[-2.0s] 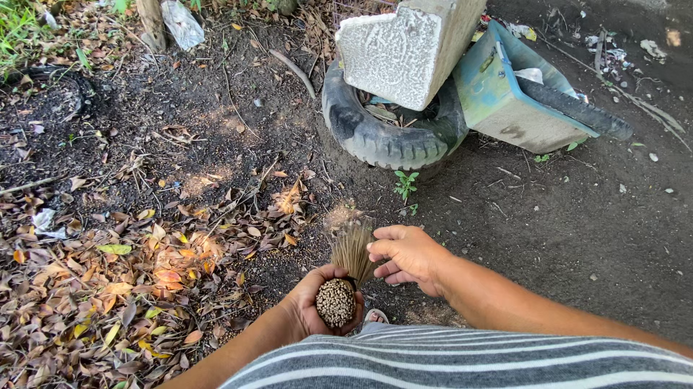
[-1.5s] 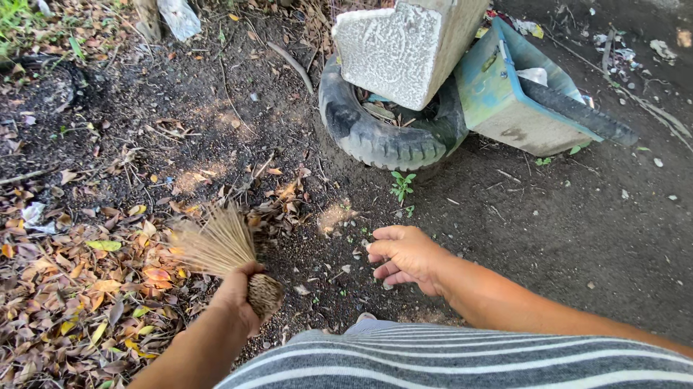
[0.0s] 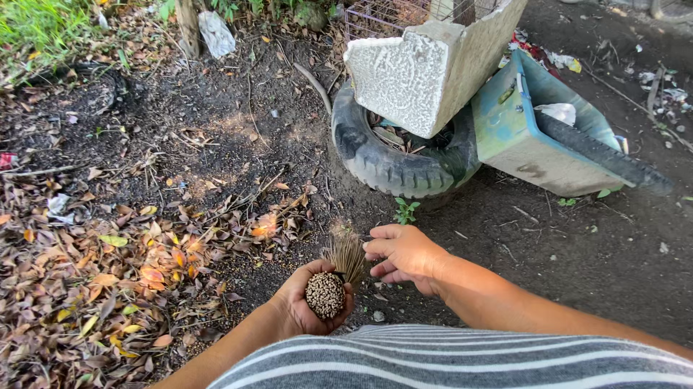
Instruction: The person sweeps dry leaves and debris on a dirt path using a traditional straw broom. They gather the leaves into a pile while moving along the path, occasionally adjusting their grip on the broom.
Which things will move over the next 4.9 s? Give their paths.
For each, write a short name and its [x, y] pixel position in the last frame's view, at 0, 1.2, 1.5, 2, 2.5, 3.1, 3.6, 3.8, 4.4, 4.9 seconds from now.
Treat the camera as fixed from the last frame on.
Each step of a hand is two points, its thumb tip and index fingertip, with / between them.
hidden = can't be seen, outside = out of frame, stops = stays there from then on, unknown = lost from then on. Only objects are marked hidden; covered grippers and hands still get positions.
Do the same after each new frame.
straw broom: [338, 272] [206, 244] [192, 235] [254, 219] [260, 181] [290, 184] [347, 197] [330, 190] [312, 186] [261, 164]
left hand: [336, 267]/[342, 276] [214, 252]/[221, 260] [243, 243]/[250, 250] [241, 212]/[251, 220] [293, 187]/[321, 207] [279, 191]/[291, 217] [243, 202]/[252, 217] [241, 210]/[250, 224] [220, 196]/[231, 208] [231, 184]/[243, 196]
right hand: [368, 247]/[375, 235] [312, 236]/[318, 230] [305, 226]/[313, 221] [312, 207]/[328, 204] [296, 174]/[294, 201] [308, 197]/[307, 209] [346, 217]/[351, 223] [331, 199]/[334, 206] [312, 203]/[316, 209] [305, 177]/[300, 188]

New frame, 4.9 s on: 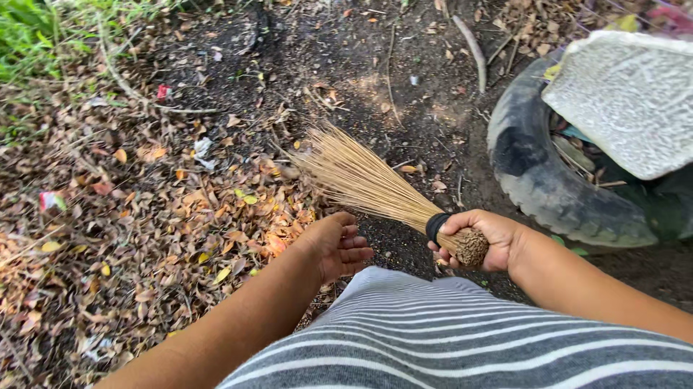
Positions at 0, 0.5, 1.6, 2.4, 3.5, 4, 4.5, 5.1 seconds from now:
straw broom: [390, 194] [466, 197] [415, 157] [462, 125] [420, 101] [290, 155] [360, 188] [274, 208]
left hand: [354, 217]/[361, 229] [343, 205]/[352, 216] [352, 173]/[361, 188] [355, 147]/[365, 162] [431, 99]/[458, 112] [303, 163]/[310, 172] [356, 188]/[368, 198] [310, 219]/[318, 229]
right hand: [446, 231]/[432, 235] [460, 219]/[463, 223] [452, 172]/[450, 180] [462, 135]/[466, 140] [445, 79]/[438, 111] [430, 137]/[429, 142] [393, 167]/[394, 169] [395, 224]/[399, 222]

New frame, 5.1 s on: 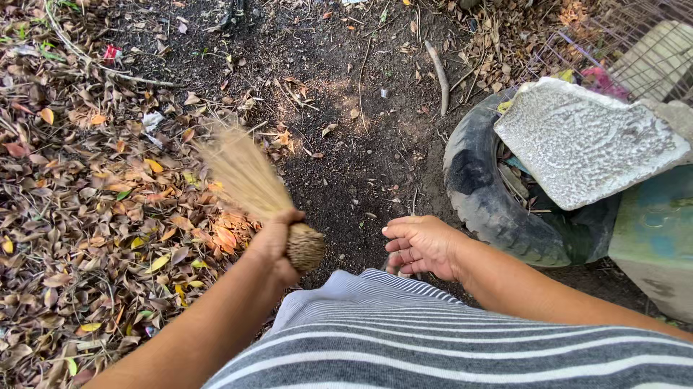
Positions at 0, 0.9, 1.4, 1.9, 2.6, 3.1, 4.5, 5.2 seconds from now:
straw broom: [263, 194] [295, 245] [264, 295] [361, 307] [166, 342] outside outside outside
left hand: [300, 213]/[305, 224] [338, 263]/[344, 273] [254, 285]/[265, 293] [372, 318]/[374, 324] [231, 356]/[235, 360] outside outside outside
right hand: [387, 231]/[387, 230] [400, 269]/[396, 261] [431, 297]/[423, 289] [453, 334]/[443, 315] outside/[395, 368] outside outside/[362, 384] outside

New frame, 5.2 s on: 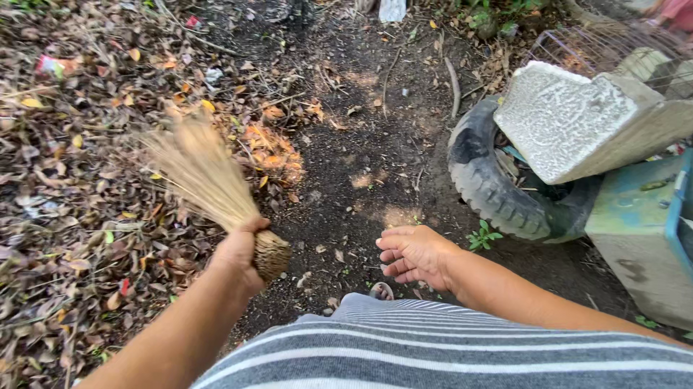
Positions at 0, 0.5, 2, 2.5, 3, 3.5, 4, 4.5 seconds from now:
straw broom: [222, 194] [248, 277] [302, 317] [356, 330] [373, 373] [310, 321] [327, 360] [229, 338]
left hand: [267, 220]/[269, 227] [240, 269]/[245, 283] [320, 319]/[323, 327] [371, 340]/[370, 351] outside [312, 323]/[313, 333] [338, 382]/[337, 388] [247, 339]/[251, 349]
right hand: [380, 243]/[379, 238] [355, 249]/[356, 244] [423, 385]/[422, 363] outside/[422, 367] outside outside outside outside

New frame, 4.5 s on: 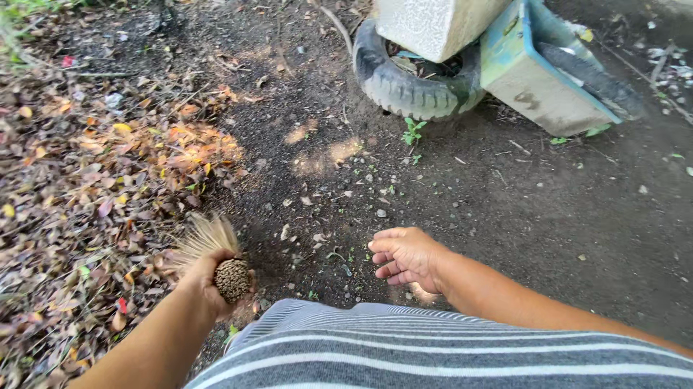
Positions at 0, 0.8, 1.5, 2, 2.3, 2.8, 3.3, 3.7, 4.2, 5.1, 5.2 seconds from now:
straw broom: [219, 255] [172, 288] [173, 289] [95, 270] [159, 267] [120, 262] [35, 331] [64, 323] [1, 339] outside [106, 353]
left hand: [235, 250]/[242, 259] [156, 286]/[170, 296] [164, 296]/[177, 304] [147, 301]/[157, 310] [148, 267]/[160, 279] [157, 284]/[169, 291] [46, 335]/[58, 342] [85, 347]/[104, 353] [61, 352]/[78, 359] [86, 372]/[153, 363] [79, 377]/[135, 373]
right hand: [373, 246]/[373, 242] [289, 255]/[296, 248] [218, 278]/[234, 267] [225, 275]/[243, 264] [233, 273]/[252, 262] [229, 273]/[245, 264] [179, 284]/[198, 273] [154, 295]/[178, 280] [110, 307]/[140, 293] [89, 363]/[101, 375] [108, 314]/[127, 322]

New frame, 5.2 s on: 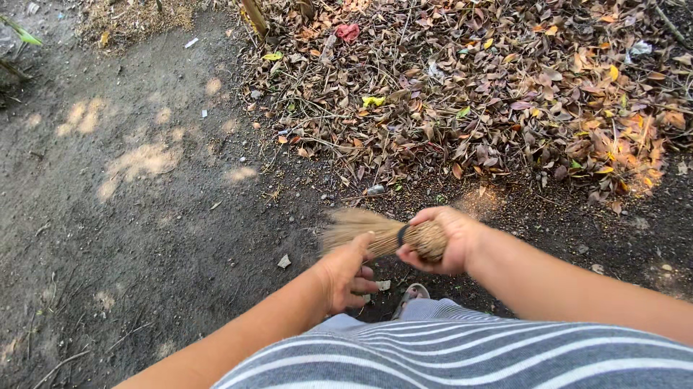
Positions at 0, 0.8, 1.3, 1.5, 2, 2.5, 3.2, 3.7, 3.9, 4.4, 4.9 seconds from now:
straw broom: [384, 234] [361, 208] [360, 165] [313, 199] [362, 137] [331, 208] [307, 180] [207, 196] [174, 206] [136, 249] [227, 210]
left hand: [370, 234]/[373, 258] [318, 199]/[332, 219] [283, 203]/[296, 222] [277, 195]/[293, 213] [237, 199]/[257, 218] [236, 203]/[254, 221] [280, 186]/[293, 209] [195, 201]/[214, 224] [179, 207]/[197, 231] [156, 227]/[172, 244] [147, 216]/[163, 232]
right hand: [413, 223]/[409, 236] [397, 196]/[388, 213] [361, 199]/[362, 203] [350, 200]/[341, 216] [352, 179]/[354, 183] [350, 204]/[349, 212] [307, 201]/[308, 206] [204, 225]/[208, 232] [178, 235]/[183, 241] [142, 273]/[146, 282] [221, 230]/[228, 236]

